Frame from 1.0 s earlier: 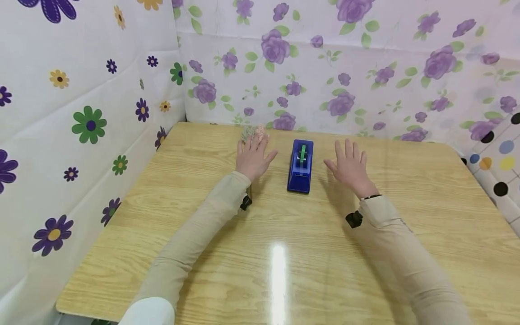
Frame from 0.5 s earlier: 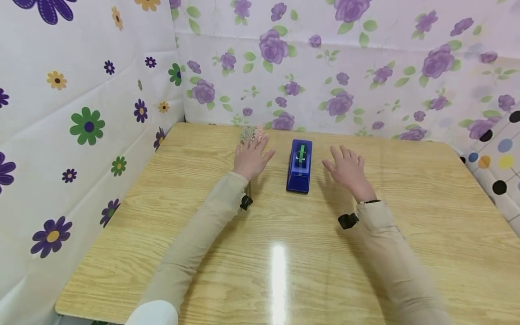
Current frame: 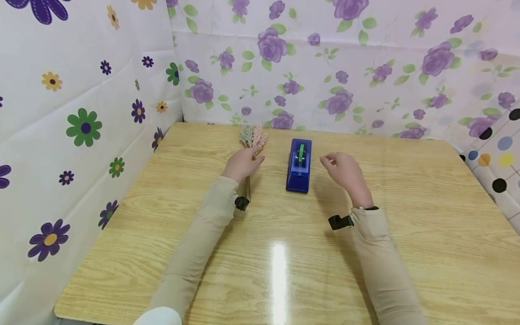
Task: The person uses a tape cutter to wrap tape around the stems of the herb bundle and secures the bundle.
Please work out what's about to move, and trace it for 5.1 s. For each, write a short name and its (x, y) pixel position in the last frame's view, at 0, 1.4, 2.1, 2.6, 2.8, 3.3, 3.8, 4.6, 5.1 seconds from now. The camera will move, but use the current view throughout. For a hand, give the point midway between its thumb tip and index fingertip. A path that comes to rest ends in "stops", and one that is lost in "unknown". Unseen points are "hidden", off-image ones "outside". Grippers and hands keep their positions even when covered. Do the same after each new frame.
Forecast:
blue tape dispenser: (299, 165) (299, 164) (299, 160) (298, 151) stops
left hand: (262, 152) (292, 176) (293, 172) (291, 161) (292, 158) (291, 157) (266, 154) (247, 170) (243, 172)
right hand: (317, 158) (295, 166) (297, 166) (296, 179) (296, 183) (294, 190) stops

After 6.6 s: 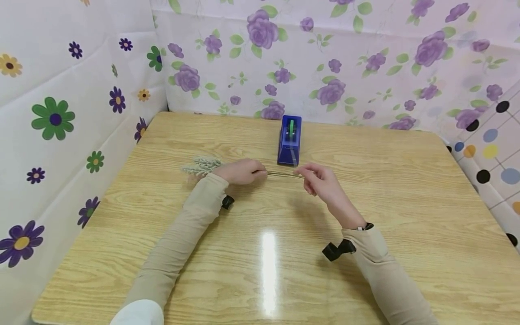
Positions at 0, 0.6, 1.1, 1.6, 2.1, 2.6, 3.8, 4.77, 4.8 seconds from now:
bundle of pink and green herb sprigs: (248, 172) (253, 169) (258, 171) stops
left hand: (264, 175) (271, 175) (280, 178) (282, 177) (284, 173) stops

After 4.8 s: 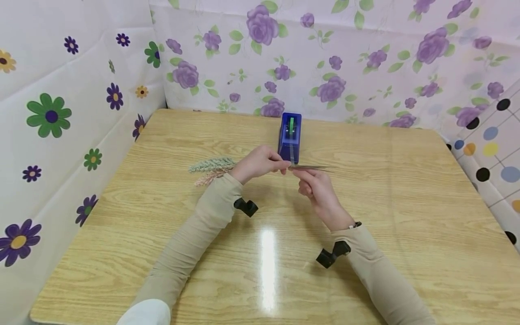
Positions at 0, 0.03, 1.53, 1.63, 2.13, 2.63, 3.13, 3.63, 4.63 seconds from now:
right hand: (290, 171) (290, 171) (299, 170) (301, 171) (301, 173) (301, 173) (301, 173) stops

